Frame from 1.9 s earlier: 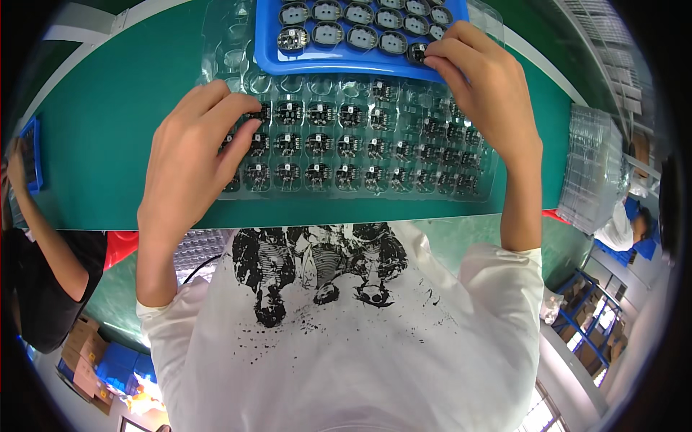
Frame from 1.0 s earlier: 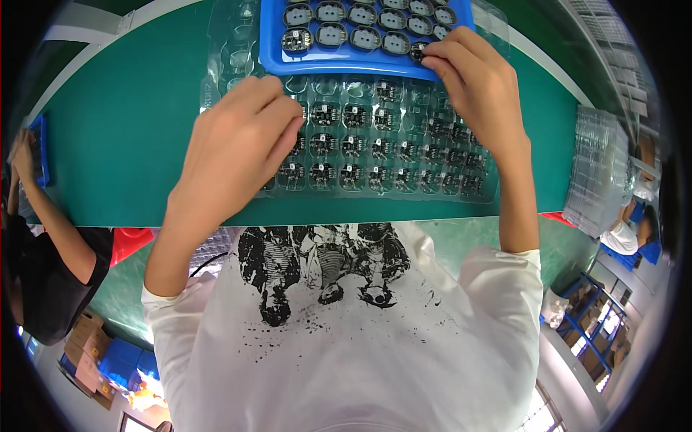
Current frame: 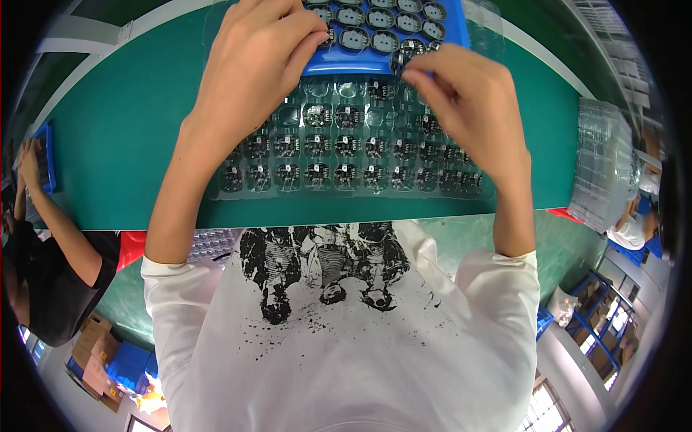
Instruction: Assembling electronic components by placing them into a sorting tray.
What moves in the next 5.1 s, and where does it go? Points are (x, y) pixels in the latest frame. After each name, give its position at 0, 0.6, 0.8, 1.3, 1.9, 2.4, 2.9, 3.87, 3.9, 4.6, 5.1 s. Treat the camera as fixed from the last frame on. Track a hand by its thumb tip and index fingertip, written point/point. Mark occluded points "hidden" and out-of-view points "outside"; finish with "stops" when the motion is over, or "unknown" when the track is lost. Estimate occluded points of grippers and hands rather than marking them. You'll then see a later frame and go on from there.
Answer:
small black circuit board: (400, 63) (380, 40) (377, 41) (377, 40) (387, 40) stops
small black circuit board: hidden hidden hidden hidden (260, 117) (263, 84) (265, 48) (293, 17) stops
small black circuit board: (378, 90) (378, 90) (378, 90) (378, 90) (380, 95) (354, 38) stops
small black circuit board: (347, 114) (347, 114) (347, 114) (347, 114) (347, 114) (347, 114) (347, 114) (346, 115) (347, 114) (433, 59) (442, 43)
left hand: (320, 36)/(321, 28) (321, 38)/(325, 29) (321, 38)/(325, 28) (321, 41)/(324, 30) (249, 137)/(249, 124) (254, 100)/(247, 94) (250, 58)/(251, 48) (288, 21)/(284, 14) stops
right hand: (412, 78)/(414, 71) (394, 45)/(401, 39) (390, 46)/(397, 42) (389, 48)/(398, 45) (393, 106)/(395, 98) (377, 44)/(380, 35) (365, 42)/(371, 34) (361, 135)/(364, 124) (359, 137)/(364, 127) (450, 71)/(446, 62) (462, 53)/(461, 43)

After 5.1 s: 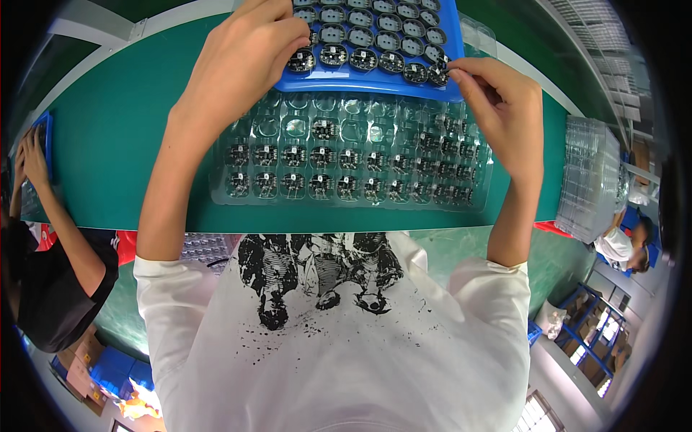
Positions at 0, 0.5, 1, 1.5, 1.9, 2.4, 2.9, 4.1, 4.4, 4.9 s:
small black circuit board: (441, 67) (444, 53) (433, 54) stops
small black circuit board: (324, 129) (324, 129) (324, 129) (324, 129) (324, 129) (331, 79) (339, 33) (336, 34) (335, 35) (335, 29)
small black circuit board: (427, 140) (427, 140) (427, 140) (427, 140) (426, 140) (426, 140) (415, 47) (410, 44) stops
left hand: (301, 40)/(301, 31) (299, 43)/(296, 37) (270, 44)/(273, 30) (247, 108)/(250, 97) (293, 150)/(297, 135) (325, 127)/(326, 120) (329, 32)/(328, 26) (328, 35)/(324, 29) (328, 34)/(324, 31) (323, 29)/(320, 23)
right hand: (458, 76)/(458, 66) (457, 62)/(457, 54) (443, 57)/(445, 50) (440, 59)/(442, 52) (426, 115)/(429, 106) (431, 157)/(433, 149) (429, 56)/(433, 48) (463, 64)/(464, 54) (493, 95)/(494, 88) (482, 161)/(482, 151)

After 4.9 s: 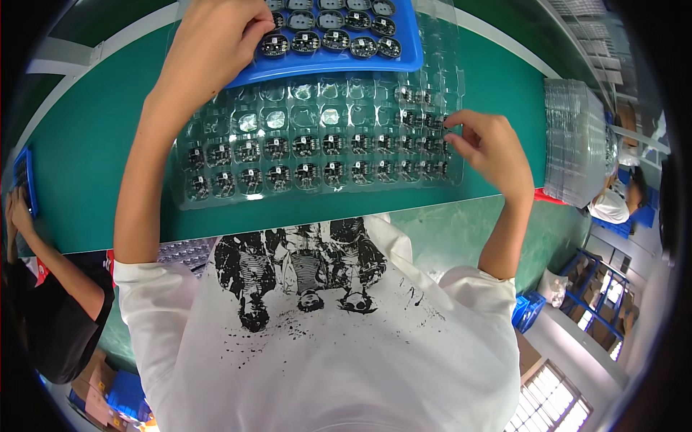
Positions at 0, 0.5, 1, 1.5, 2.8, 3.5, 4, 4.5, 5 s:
small black circuit board: (436, 121) (421, 60) (334, 23) (331, 23) hidden hidden hidden hidden hidden
small black circuit board: (196, 157) (196, 157) (196, 157) (199, 159) (248, 12) (249, 13) (253, 13) (256, 12) (259, 12)
small black circuit board: (305, 145) (305, 145) (305, 145) (305, 145) (302, 23) stops
left hand: (266, 23)/(262, 19) (261, 24)/(259, 13) (178, 131)/(179, 113) (196, 164)/(194, 152) (239, 13)/(238, 8) (247, 14)/(242, 9) (247, 16)/(243, 11) (251, 15)/(247, 12) (253, 17)/(245, 14)
right hand: (454, 135)/(453, 124) (433, 66)/(435, 60) (350, 24)/(351, 16) (345, 23)/(347, 17) (320, 18)/(319, 11) (321, 21)/(328, 15) (311, 23)/(317, 19) (315, 19)/(321, 16) (311, 25)/(317, 21)

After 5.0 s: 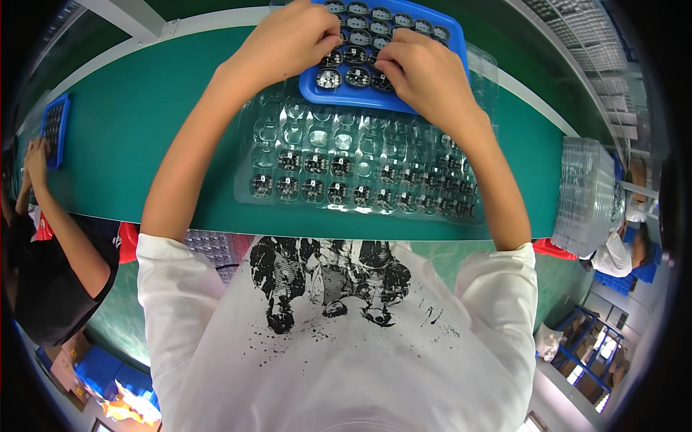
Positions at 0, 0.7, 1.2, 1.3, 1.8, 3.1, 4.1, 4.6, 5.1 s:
small black circuit board: (289, 160) (289, 160) (289, 160) (289, 160) (289, 160) (337, 13) (340, 20) (342, 23) (331, 23)
small black circuit board: (316, 163) (316, 163) (316, 163) (316, 163) (316, 163) (362, 40) stops
left hand: (334, 40)/(327, 35) (337, 31)/(329, 31) (323, 37)/(324, 35) (331, 34)/(332, 31) (332, 32)/(327, 26) (327, 15)/(324, 9) (333, 20)/(327, 16) (337, 22)/(330, 18) (292, 20)/(282, 23)
right hand: (383, 62)/(388, 60) (361, 43)/(362, 42) (359, 49)/(362, 50) (361, 50)/(364, 52) (373, 42)/(370, 39) (370, 41)/(372, 38) (371, 40)/(370, 34) (375, 46)/(372, 41) (463, 156)/(464, 149)

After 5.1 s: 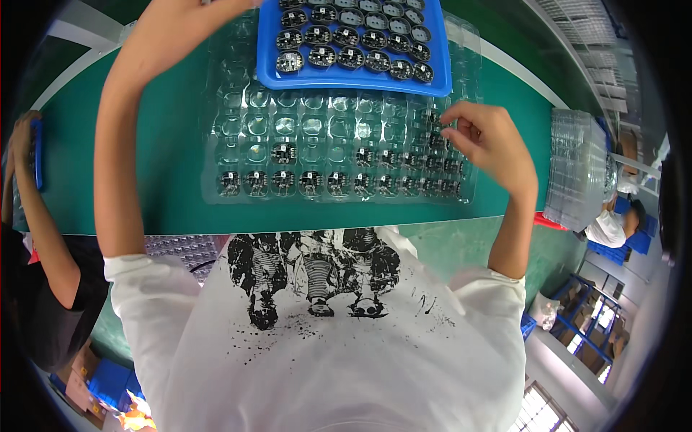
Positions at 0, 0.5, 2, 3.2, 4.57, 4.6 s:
small black circuit board: (435, 119) (440, 37) (424, 36) (422, 34) hidden hidden
small black circuit board: (284, 153) (284, 153) hidden hidden (356, 16) (356, 15)
small black circuit board: hidden (449, 124) (449, 124) (469, 96) (399, 27) (397, 27)
left hand: (253, 2)/(244, 6) (245, 176)/(242, 161) (296, 127)/(290, 125) (342, 11)/(331, 11) (347, 15)/(340, 10) (346, 15)/(339, 10)
right hand: (449, 134)/(449, 126) (456, 48)/(454, 41) (432, 41)/(431, 33) (481, 102)/(478, 96) (407, 28)/(407, 25) (406, 28)/(406, 25)

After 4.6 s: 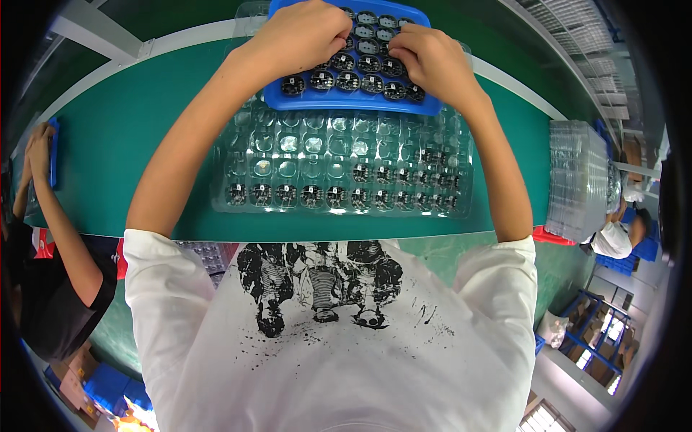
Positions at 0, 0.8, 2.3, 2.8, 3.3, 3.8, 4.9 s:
left hand: (341, 42)/(334, 37) (348, 41)/(349, 34) (371, 56)/(391, 51) (369, 57)/(382, 52) (329, 24)/(355, 16) (317, 34)/(322, 25) (339, 49)/(333, 45)
right hand: (397, 50)/(397, 48) (398, 50)/(396, 47) (398, 50)/(394, 47) (397, 48)/(394, 44) (400, 51)/(399, 44) (386, 46)/(384, 38) (355, 49)/(362, 39)

